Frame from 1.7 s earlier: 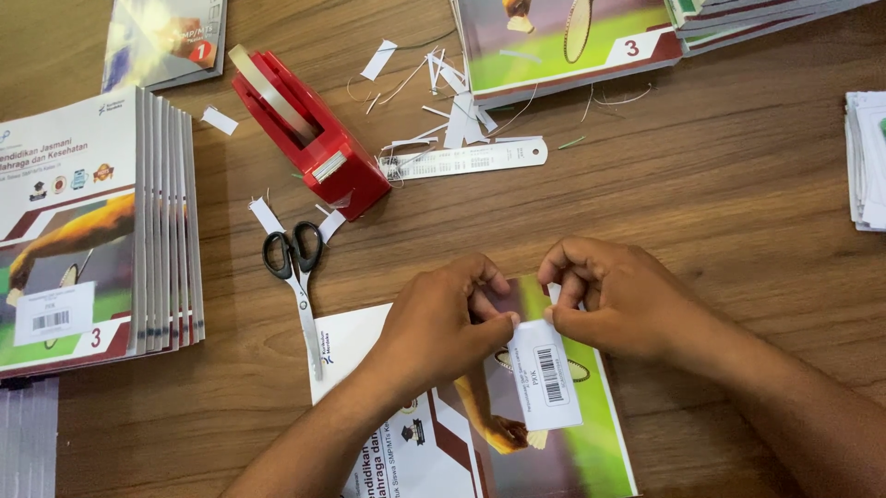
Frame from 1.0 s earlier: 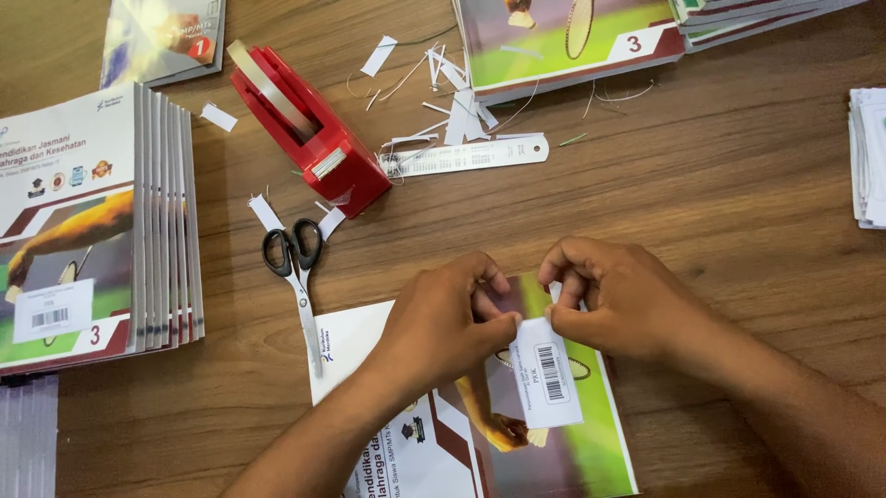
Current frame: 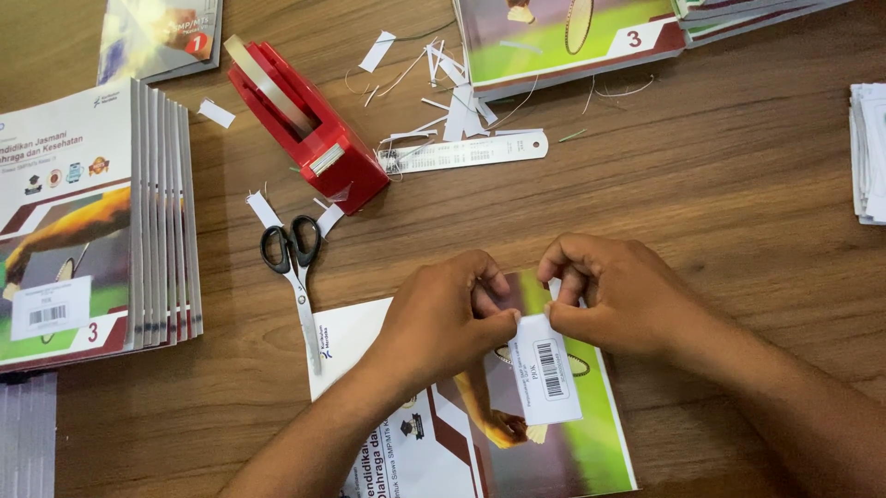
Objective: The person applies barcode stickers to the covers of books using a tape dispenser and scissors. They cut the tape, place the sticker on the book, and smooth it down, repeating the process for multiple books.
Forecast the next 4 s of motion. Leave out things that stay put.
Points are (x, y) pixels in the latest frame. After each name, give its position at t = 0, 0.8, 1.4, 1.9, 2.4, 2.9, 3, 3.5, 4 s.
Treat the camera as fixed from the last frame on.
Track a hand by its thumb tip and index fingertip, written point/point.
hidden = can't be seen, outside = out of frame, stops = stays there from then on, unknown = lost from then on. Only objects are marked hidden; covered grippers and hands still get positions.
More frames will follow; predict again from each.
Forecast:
white barcode label: (545, 369) (544, 369) (543, 369) (527, 363) stops
left hand: (511, 324)/(496, 302) (510, 323)/(493, 300) (505, 323)/(487, 291) (485, 324)/(489, 299) (473, 306)/(465, 287) (309, 215)/(259, 177) (307, 208)/(269, 177) (275, 190)/(263, 164) (265, 195)/(256, 156)
right hand: (560, 314)/(551, 288) (555, 314)/(552, 286) (553, 311)/(549, 264) (571, 302)/(556, 261) (562, 270)/(557, 247) (439, 225)/(438, 207) (365, 193)/(373, 173) (290, 152)/(281, 98) (311, 180)/(329, 137)

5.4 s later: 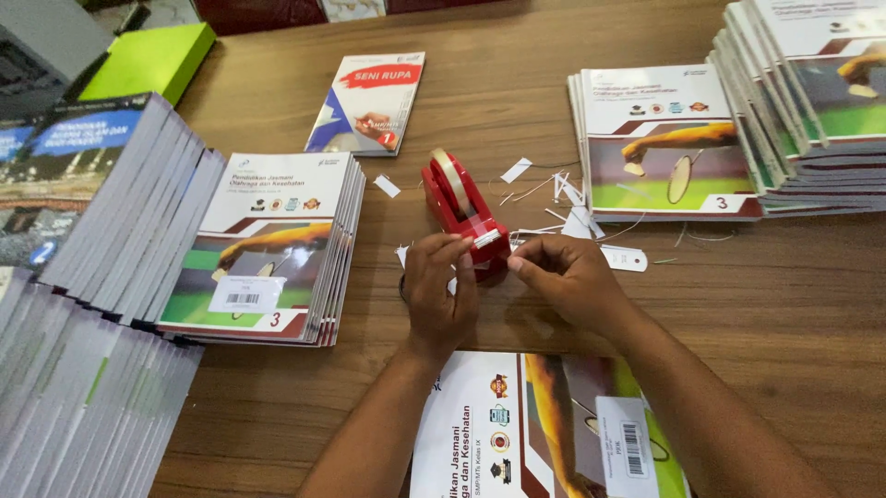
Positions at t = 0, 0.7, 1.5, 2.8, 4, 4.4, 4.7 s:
sports textbook with badminton cover: (543, 432) (562, 460) (567, 429) (567, 429) (567, 429) (567, 429) (560, 425)
white barcode label: (627, 445) (627, 445) (627, 445) (627, 445) (627, 445) (627, 445) (618, 414)
piece of clear tape: (509, 249) (711, 364) (640, 481) (623, 492) (651, 440) (644, 431) (638, 432)
left hand: (466, 255)/(475, 241) (607, 487)/(581, 392) outside/(627, 487) outside/(604, 464) (579, 455)/(565, 444) (589, 437)/(594, 402) (590, 436)/(616, 390)
right hand: (518, 265)/(515, 264) (721, 363)/(708, 356) outside/(658, 497) outside (664, 474)/(654, 430) (658, 463)/(641, 408) (650, 468)/(635, 408)

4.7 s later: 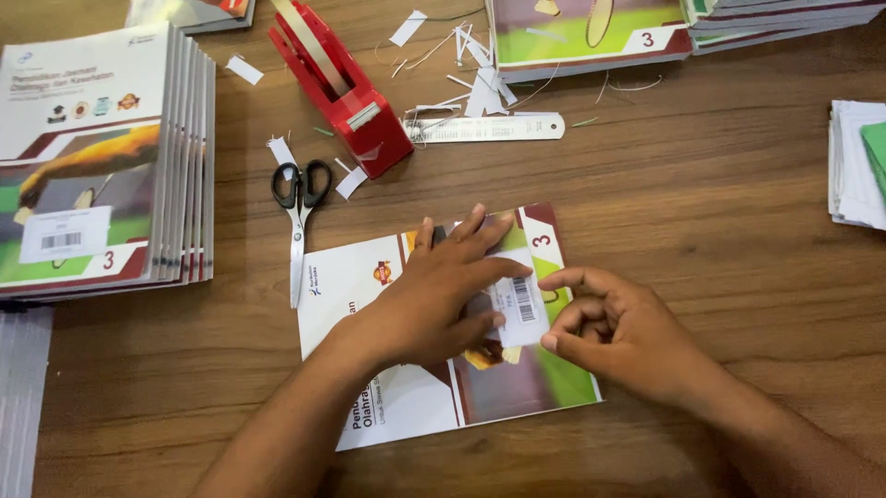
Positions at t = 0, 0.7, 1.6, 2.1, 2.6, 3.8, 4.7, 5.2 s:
sports textbook with badminton cover: (446, 325) (443, 296) (443, 299) (444, 297) stops
left hand: (491, 326)/(517, 274) (491, 322)/(518, 265) (491, 320)/(518, 265) (491, 336)/(519, 266) (479, 339)/(518, 263) (503, 335)/(518, 259) stops
right hand: (552, 347)/(541, 289) (555, 337)/(542, 284) (554, 340)/(541, 288) (555, 337)/(543, 287) (556, 336)/(542, 287) (554, 338)/(543, 287) (544, 340)/(539, 288) (561, 328)/(552, 281)

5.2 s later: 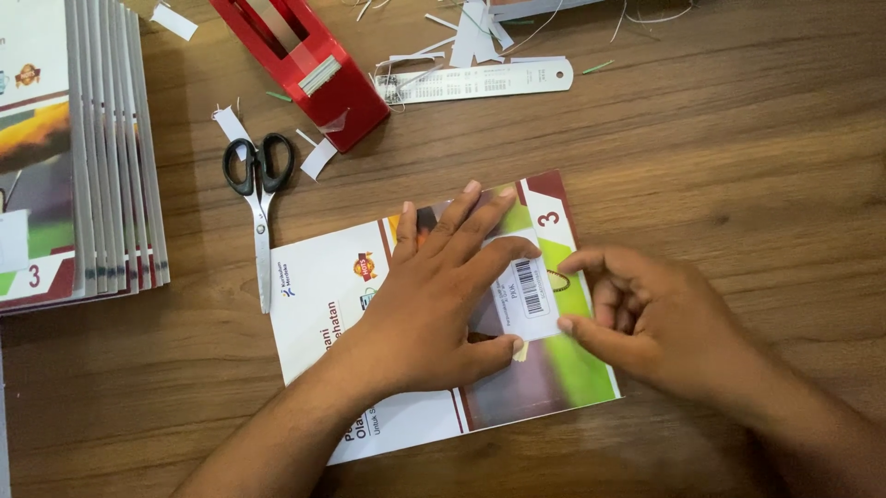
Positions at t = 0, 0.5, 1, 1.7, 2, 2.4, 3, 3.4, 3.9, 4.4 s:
sports textbook with badminton cover: (442, 315) (441, 314) (445, 332) (459, 371) (462, 359) (492, 428) (530, 419) outside (475, 401) (475, 387)
white barcode label: (525, 289) (524, 289) (524, 299) (533, 318) (538, 312) (576, 374) (505, 399) stops
left hand: (508, 349)/(527, 259) (541, 349)/(524, 246) (489, 366)/(531, 266) (491, 319)/(517, 212) (492, 312)/(478, 190) (534, 411)/(527, 294) (388, 442)/(352, 365) outside outside/(379, 428) outside/(380, 419)
right hand: (576, 334)/(564, 277) (574, 339)/(569, 272) (552, 352)/(559, 285) (615, 269)/(624, 234) (580, 265)/(612, 202) (571, 317)/(568, 271) (654, 441)/(673, 421) outside outside/(570, 415) outside/(569, 470)

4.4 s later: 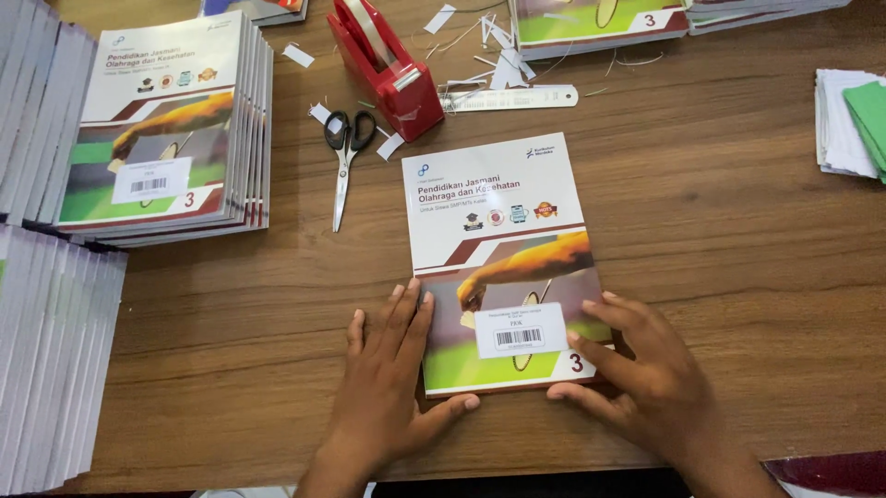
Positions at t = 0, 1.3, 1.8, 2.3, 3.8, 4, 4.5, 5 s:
sports textbook with badminton cover: (503, 263) (462, 216) (462, 216) (462, 216) (462, 216) (462, 216) (501, 249) (542, 296)
left hand: (480, 400)/(428, 298) (395, 203)/(364, 169) (403, 95)/(368, 66) (393, 87)/(384, 69) (392, 89)/(402, 65) (388, 89)/(370, 58) (506, 199)/(508, 171) (503, 369)/(482, 281)
right hand: (552, 400)/(571, 345) (621, 327)/(614, 285) (448, 99)/(446, 79) (390, 66)/(381, 25) (437, 80)/(450, 65) (497, 128)/(503, 104) (555, 401)/(553, 372) (632, 299)/(645, 254)

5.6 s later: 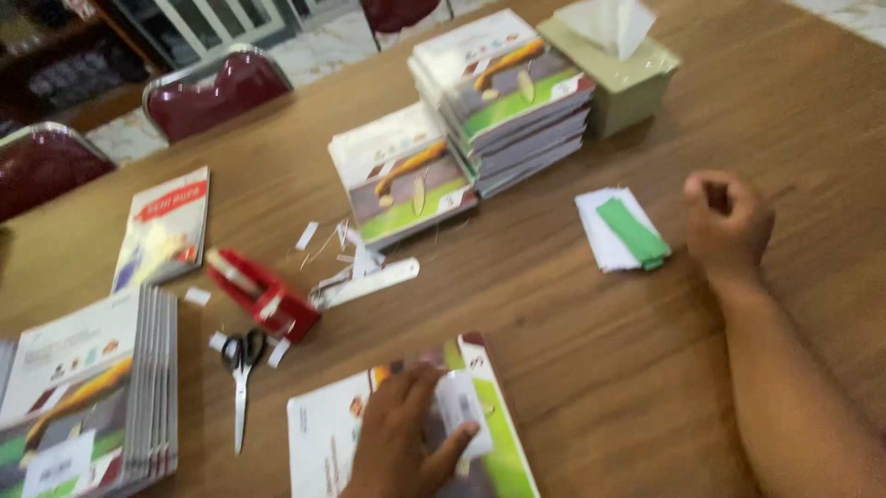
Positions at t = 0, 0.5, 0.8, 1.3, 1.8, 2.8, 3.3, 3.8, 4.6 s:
sports textbook with badminton cover: (408, 436) (441, 339) stops
stack of green paper strips: (633, 231) (631, 223) (622, 233) (600, 239) (593, 244) (582, 240) stops
single green paper strip: hidden hidden hidden hidden hidden hidden (583, 231) (583, 223) (274, 372)
left hand: (470, 428)/(442, 375) (624, 274)/(617, 244) (630, 281)/(622, 246) (570, 246)/(561, 227) (589, 266)/(598, 236) (574, 245)/(556, 213) (574, 247)/(552, 217) (591, 233)/(556, 191) (283, 362)/(286, 368)
right hand: (701, 180)/(692, 193) (651, 219)/(649, 218) (637, 234)/(638, 233) (613, 241)/(615, 237) (608, 243)/(602, 232) (600, 261)/(602, 248) (613, 248)/(615, 248) (610, 235)/(603, 233) (384, 352)/(387, 340)

